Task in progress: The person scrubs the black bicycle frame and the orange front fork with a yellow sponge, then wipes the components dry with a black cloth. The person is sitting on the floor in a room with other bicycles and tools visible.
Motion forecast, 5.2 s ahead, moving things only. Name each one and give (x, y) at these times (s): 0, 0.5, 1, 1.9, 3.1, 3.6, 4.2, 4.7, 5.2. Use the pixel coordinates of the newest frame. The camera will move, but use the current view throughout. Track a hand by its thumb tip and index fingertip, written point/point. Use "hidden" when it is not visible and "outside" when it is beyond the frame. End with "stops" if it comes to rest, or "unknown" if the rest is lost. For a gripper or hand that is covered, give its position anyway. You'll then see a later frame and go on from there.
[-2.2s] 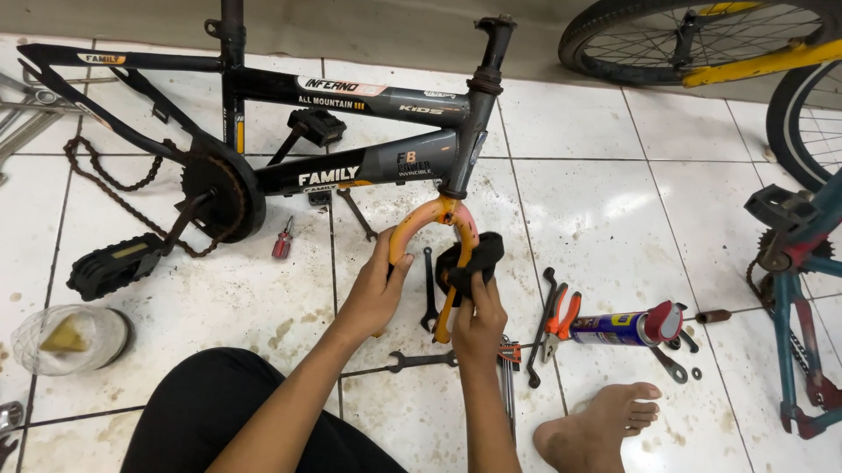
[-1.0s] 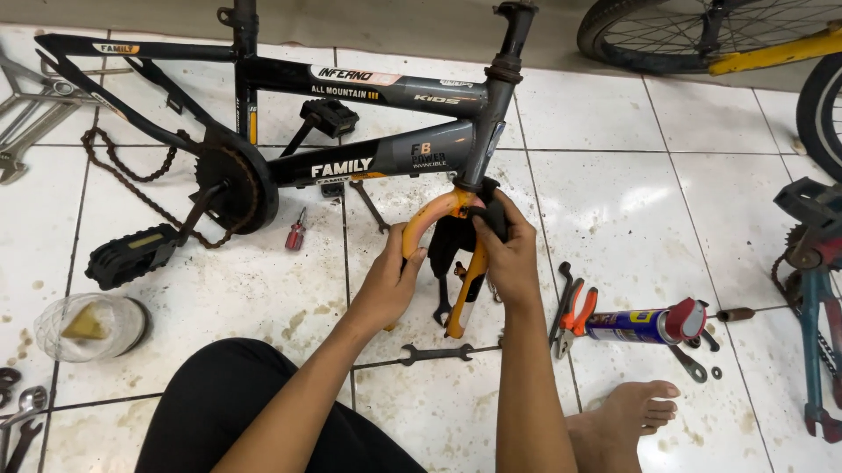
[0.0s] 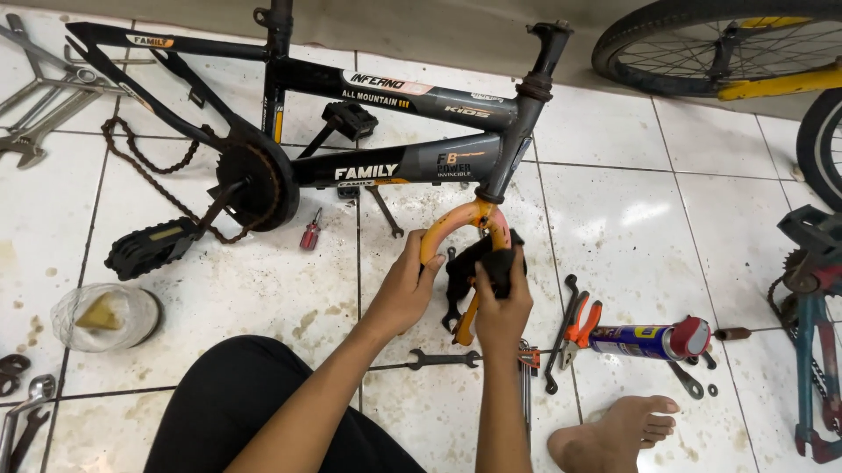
black cloth: (482, 268) (503, 218) (486, 304) (474, 286) (466, 304) (461, 306) (461, 302) (478, 284) (477, 289)
right hand: (480, 272)/(516, 247) (495, 233)/(514, 203) (456, 330)/(472, 304) (473, 288)/(506, 264) (457, 323)/(494, 295) (455, 329)/(498, 296) (459, 321)/(503, 292) (475, 288)/(516, 262) (470, 293)/(514, 271)

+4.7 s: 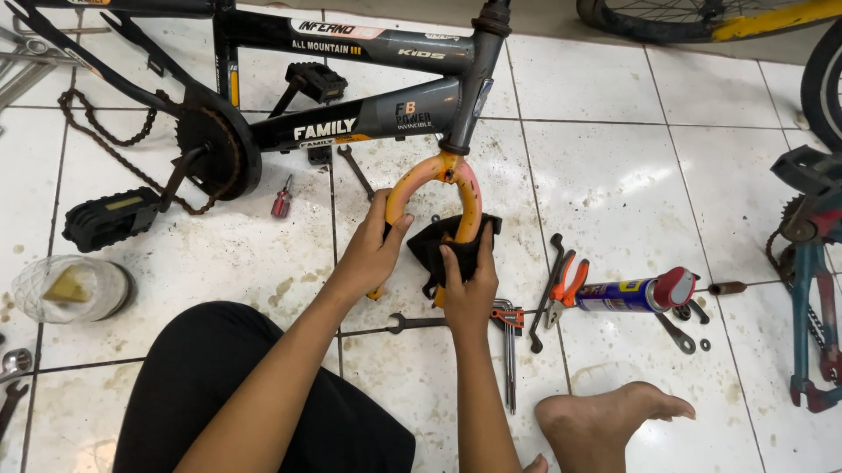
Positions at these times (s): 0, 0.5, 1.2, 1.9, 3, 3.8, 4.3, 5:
black cloth: (450, 247) (449, 253) (484, 201) (474, 237) (480, 121) (497, 90) (501, 97) (506, 82)
black bicycle frame with orange fork: (325, 118) (325, 119) (328, 120) (327, 125) (330, 121) (332, 131) (335, 134) (336, 136)
left hand: (404, 209)/(408, 201) (405, 210)/(408, 204) (406, 212)/(410, 205) (404, 216)/(405, 211) (409, 213)/(432, 191) (412, 224)/(410, 206) (411, 226)/(430, 205) (409, 225)/(430, 206)
right hand: (447, 251)/(488, 224) (442, 257)/(487, 234) (463, 223)/(493, 184) (462, 260)/(480, 229) (427, 152)/(466, 120) (436, 125)/(481, 88) (432, 125)/(486, 94) (439, 119)/(491, 80)

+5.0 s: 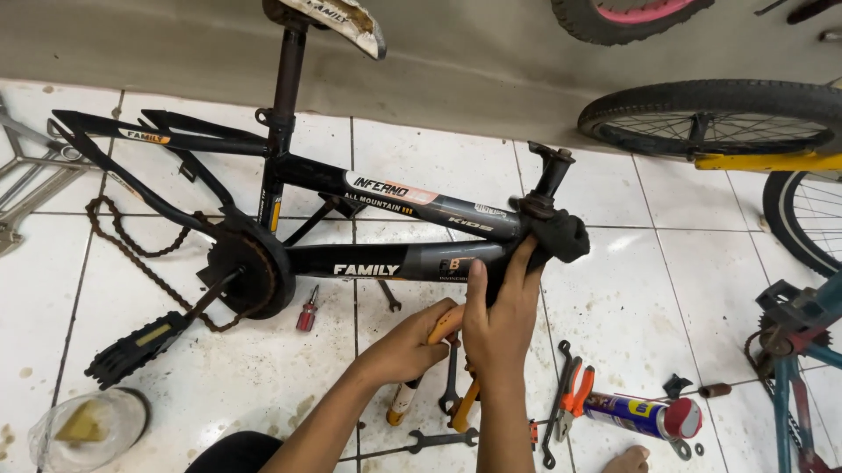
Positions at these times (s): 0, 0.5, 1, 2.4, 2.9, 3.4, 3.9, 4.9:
black cloth: (546, 239) (521, 260) (475, 297) (347, 242) (390, 259) (393, 256) (345, 259) (395, 260)
black bicycle frame with orange fork: (366, 259) (365, 259) (364, 260) (359, 254) (356, 261) (356, 262) (350, 260) (348, 263)
left hand: (438, 353)/(460, 333) (452, 350)/(467, 313) (431, 357)/(446, 338) (325, 245)/(327, 229) (260, 240)/(246, 214) (261, 247)/(267, 223) (282, 255)/(264, 236) (266, 241)/(264, 240)
right hand: (479, 268)/(529, 231) (457, 290)/(490, 261) (410, 347)/(425, 320) (313, 279)/(314, 244) (361, 272)/(370, 238) (380, 273)/(388, 237) (303, 272)/(289, 250) (389, 277)/(385, 237)

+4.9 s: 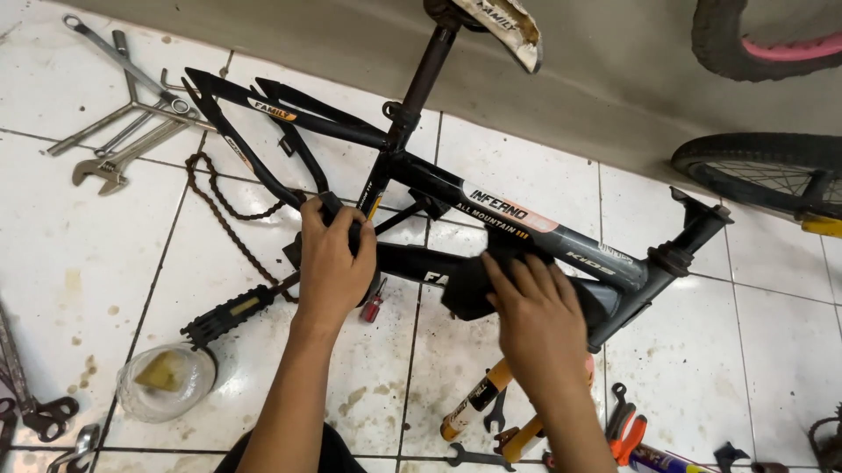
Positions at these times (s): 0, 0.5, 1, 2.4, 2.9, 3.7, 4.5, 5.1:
black cloth: (500, 276) (439, 263) (501, 274) (487, 271) (442, 264) (457, 264) (485, 274) (494, 277)
right hand: (490, 292)/(493, 250) (389, 262)/(376, 239) (457, 284)/(465, 249) (463, 293)/(465, 250) (393, 273)/(388, 242) (412, 276)/(415, 242) (451, 290)/(442, 250) (459, 294)/(456, 257)

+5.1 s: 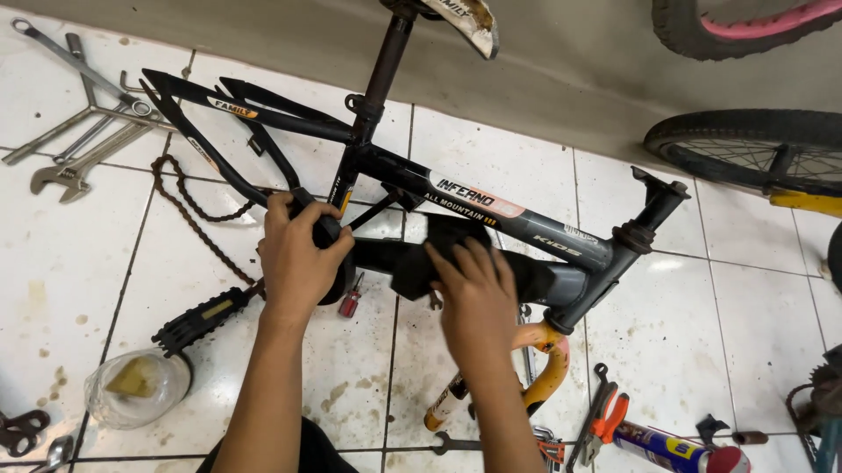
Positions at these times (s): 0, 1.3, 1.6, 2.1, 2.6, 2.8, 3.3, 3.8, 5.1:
black cloth: (467, 263) outside outside outside (324, 438) (392, 352) (437, 296) (434, 287) (454, 331)
black bicycle frame with orange fork: (422, 260) (472, 264) (472, 264) (472, 264) (472, 264) (472, 264) (471, 269) (471, 263) (487, 259)
clear plastic tub with yellow sponge: (138, 388) (209, 376) (189, 371) (152, 380) (89, 378) stops
left hand: (344, 233)/(336, 223) outside outside outside (316, 410)/(331, 410) (421, 329)/(392, 339) (457, 293)/(451, 240) (447, 287)/(438, 241) (454, 299)/(449, 244)
right hand: (434, 282)/(429, 245) (218, 402)/(250, 370) (200, 397)/(208, 365) (152, 412)/(183, 378) (382, 368)/(382, 342) (499, 357)/(512, 370) (508, 356)/(553, 334) (525, 350)/(543, 333) (431, 360)/(443, 289)

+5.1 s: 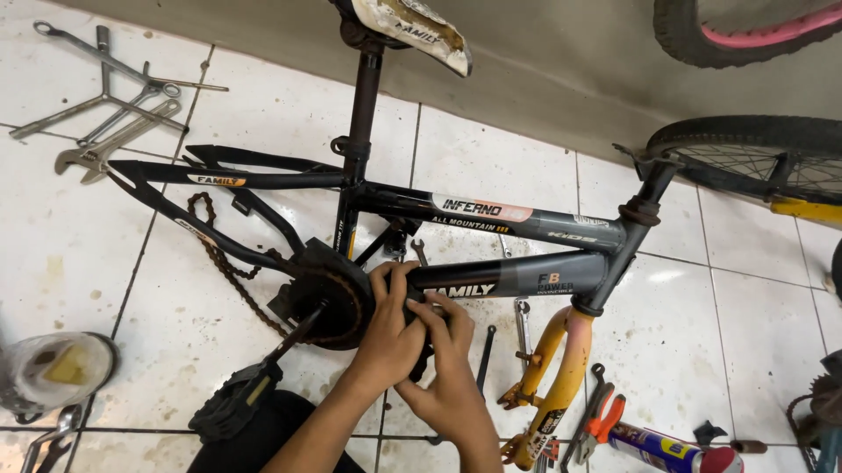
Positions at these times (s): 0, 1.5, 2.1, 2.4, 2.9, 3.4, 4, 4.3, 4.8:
black cloth: (418, 348) (443, 206) (515, 213) (404, 200) (396, 189) (470, 191) (540, 228) (380, 196) (467, 208)
left hand: (420, 316)/(418, 263) (344, 258)/(341, 212) (344, 254)/(340, 213) (342, 253)/(338, 209) (341, 251)/(339, 206) (341, 249)/(336, 203) (347, 248)/(336, 209) (347, 254)/(338, 213) (351, 255)/(337, 252)
right hand: (393, 376)/(408, 307) (382, 196)/(389, 178) (476, 211)/(476, 197) (404, 223)/(392, 191) (379, 211)/(371, 185) (440, 219)/(439, 197) (528, 239)/(529, 216) (375, 219)/(365, 189) (452, 227)/(457, 199)

